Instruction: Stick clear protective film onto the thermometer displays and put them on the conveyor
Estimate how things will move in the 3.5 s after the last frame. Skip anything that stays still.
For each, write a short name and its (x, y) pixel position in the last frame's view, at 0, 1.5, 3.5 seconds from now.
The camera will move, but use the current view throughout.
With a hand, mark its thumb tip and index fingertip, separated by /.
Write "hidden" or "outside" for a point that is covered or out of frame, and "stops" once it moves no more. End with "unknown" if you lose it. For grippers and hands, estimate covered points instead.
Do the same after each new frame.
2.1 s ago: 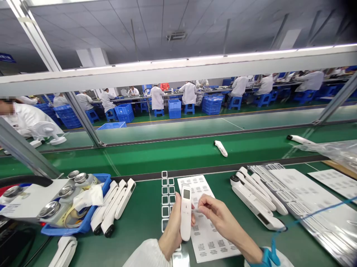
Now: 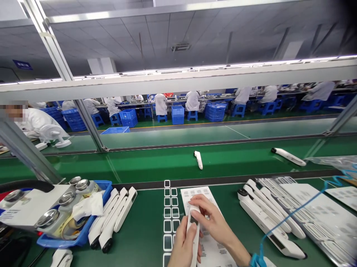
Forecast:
white thermometer with display: (193, 236) (198, 161) (198, 161)
white thermometer with black tip: (199, 159) (199, 159) (242, 201)
bunch of white black-tipped thermometers: (272, 208) (282, 211) hidden
right hand: (193, 207)/(189, 206) (282, 205)/(270, 203) unknown

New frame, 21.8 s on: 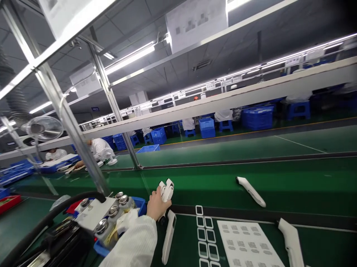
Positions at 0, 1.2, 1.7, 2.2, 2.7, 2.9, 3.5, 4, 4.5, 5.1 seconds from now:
white thermometer with display: (252, 191) (221, 183) (180, 209) (165, 222) (181, 207) (180, 205) (183, 205) (182, 206) outside outside
bunch of white thermometers: (166, 193) (125, 183) stops
white-edged display cover: (199, 211) (199, 211) (199, 211) (199, 211) (199, 211) (199, 211) (199, 212) (204, 214) (205, 240) (205, 248)
left hand: (166, 201)/(159, 188) (231, 186)/(224, 183) (189, 203)/(186, 203) (178, 217)/(174, 215) (191, 206)/(188, 205) (192, 205)/(187, 204) (194, 205)/(190, 202) (194, 204)/(190, 205) (195, 236)/(210, 256) (194, 241)/outside

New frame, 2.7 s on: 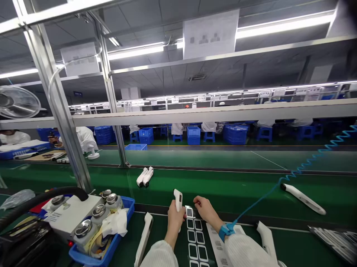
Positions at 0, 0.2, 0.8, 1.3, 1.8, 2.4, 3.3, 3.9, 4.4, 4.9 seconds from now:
white thermometer with display: (178, 208) (178, 205) (180, 206) (181, 207) outside outside (215, 256) (217, 256) (217, 256) outside
white-edged display cover: (190, 212) (190, 212) (191, 214) (197, 215) (200, 240) (200, 248) (210, 237) (210, 237) (211, 238) (215, 256)
clear protective film: hidden hidden hidden hidden hidden hidden outside outside outside (219, 255)
left hand: (183, 207)/(181, 206) (184, 207)/(181, 205) (186, 207)/(182, 203) (188, 206)/(184, 206) (194, 236)/(205, 257) (194, 242)/outside (220, 246)/(216, 247) (220, 243)/(216, 244) (221, 244)/(217, 245) outside/(221, 256)
right hand: (197, 203)/(193, 204) (197, 205)/(195, 207) (195, 207)/(194, 213) (201, 209)/(204, 218) (208, 230)/(211, 241) (209, 243)/(205, 249) outside outside outside (222, 253)/outside

